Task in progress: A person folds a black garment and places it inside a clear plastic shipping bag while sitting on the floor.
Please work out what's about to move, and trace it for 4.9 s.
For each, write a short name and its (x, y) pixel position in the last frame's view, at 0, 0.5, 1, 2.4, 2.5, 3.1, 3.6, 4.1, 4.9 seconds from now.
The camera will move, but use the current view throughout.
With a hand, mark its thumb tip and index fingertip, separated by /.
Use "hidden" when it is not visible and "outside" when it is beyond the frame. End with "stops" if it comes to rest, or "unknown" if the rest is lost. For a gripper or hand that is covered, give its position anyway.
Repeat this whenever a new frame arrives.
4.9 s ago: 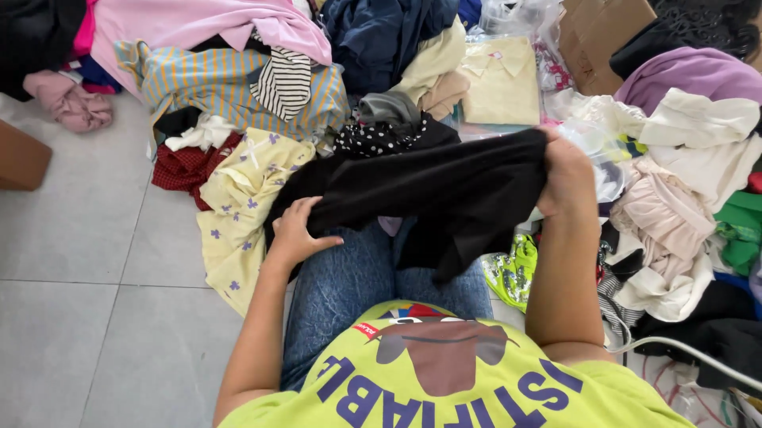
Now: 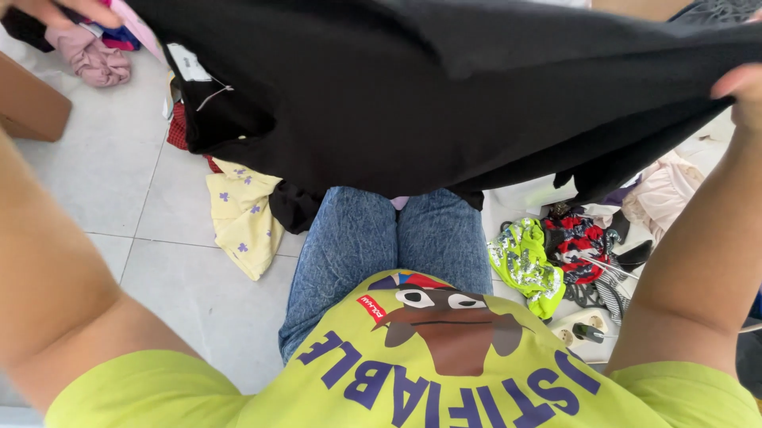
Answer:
black garment: hidden (361, 88) (338, 138) (340, 185) (349, 180) (350, 166) (349, 169) (336, 168) (331, 172)
stack of clear plastic bags: (536, 194) (536, 194) (536, 194) (536, 194) (536, 194) (565, 144) (578, 151) (562, 167) (542, 165)

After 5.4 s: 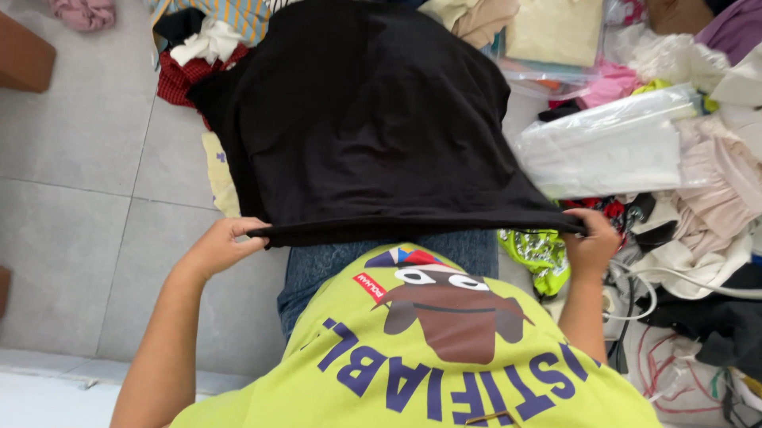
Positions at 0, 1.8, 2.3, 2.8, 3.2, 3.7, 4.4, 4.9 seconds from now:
black garment: (369, 125) hidden hidden hidden (396, 132) (393, 137) (412, 139) (406, 129)
white cable: (691, 283) (691, 283) (691, 283) (691, 283) (691, 283) (691, 283) (640, 320) (659, 307)

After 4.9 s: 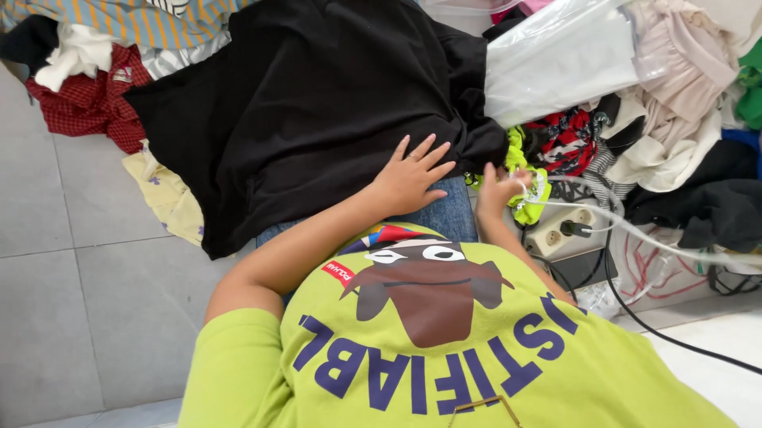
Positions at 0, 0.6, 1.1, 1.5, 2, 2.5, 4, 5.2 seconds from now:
black garment: (321, 113) (335, 107) (330, 114) (316, 219) (307, 180) (313, 126) (305, 158) (302, 167)
white cable: (625, 226) (625, 223) outside (724, 218) (647, 320) outside stops
left hand: (443, 195)/(451, 165) (512, 154)/(492, 129) (493, 135)/(509, 121) (451, 220)/(460, 216) (185, 143)/(169, 135) (230, 64)/(204, 38) (147, 144)/(141, 123) (128, 189)/(110, 175)
right hand: (493, 160)/(517, 169) (529, 179)/(526, 200) (571, 38)/(648, 46) unknown

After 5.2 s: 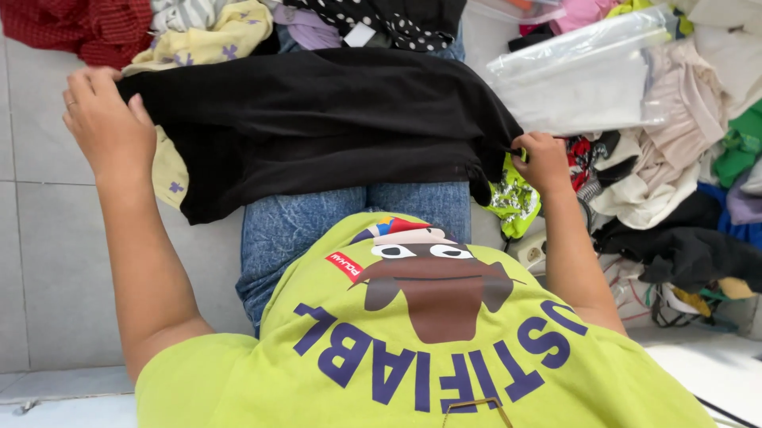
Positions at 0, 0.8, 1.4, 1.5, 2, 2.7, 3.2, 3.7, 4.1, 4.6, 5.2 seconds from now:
black garment: (333, 125) (343, 112) (355, 104) (340, 106) (331, 99) (327, 101) (318, 106) (318, 105) (319, 108) (501, 102) (402, 106)
left hand: (133, 100)/(119, 77) (391, 150)/(384, 103) (443, 111)/(447, 75) (438, 65)/(450, 64) (453, 112)/(434, 77) (432, 118)/(432, 84) (471, 85)/(442, 19) (448, 65)/(440, 57) (501, 146)/(488, 96) (662, 192)/(682, 112) (454, 90)/(452, 64)
right hand: (517, 158)/(516, 148) (546, 124)/(513, 102) (546, 109)/(544, 101) (495, 124)/(501, 105) (481, 147)/(466, 80) (521, 61)/(507, 37) (491, 33)/(478, 46) (511, 27)/(493, 29) (493, 95)/(482, 98) (733, 102)/(733, 88) (469, 118)/(492, 33)

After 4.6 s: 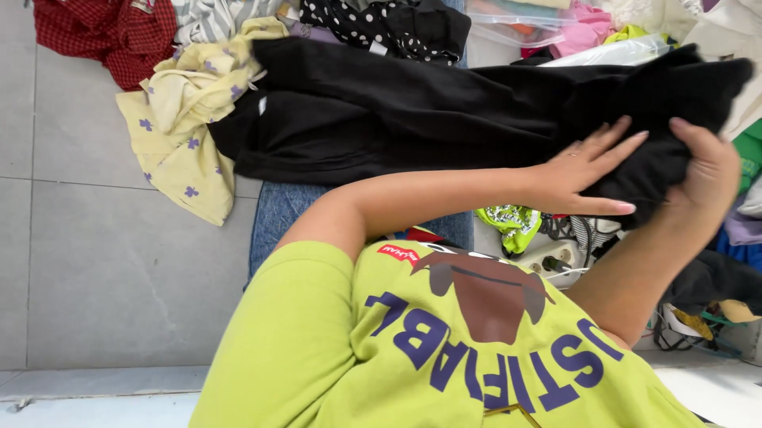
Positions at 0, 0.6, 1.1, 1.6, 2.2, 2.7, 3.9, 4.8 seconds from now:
black garment: (476, 119) (380, 118) (352, 106) (352, 103) (352, 100) (349, 99) (359, 103) (406, 84)
left hand: (622, 209)/(639, 136) (430, 105)/(430, 81) (263, 80)/(278, 73) (305, 127)/(265, 46) (287, 148)/(279, 126) (278, 163)/(275, 135) (282, 28)/outside (336, 13)/(369, 39)
right hand: (683, 128)/(683, 115) (444, 133)/(466, 54) (398, 143)/(414, 94) (391, 140)/(404, 96) (389, 138)/(401, 96) (391, 138)/(403, 96) (426, 117)/(464, 95) (434, 209)/(400, 195)

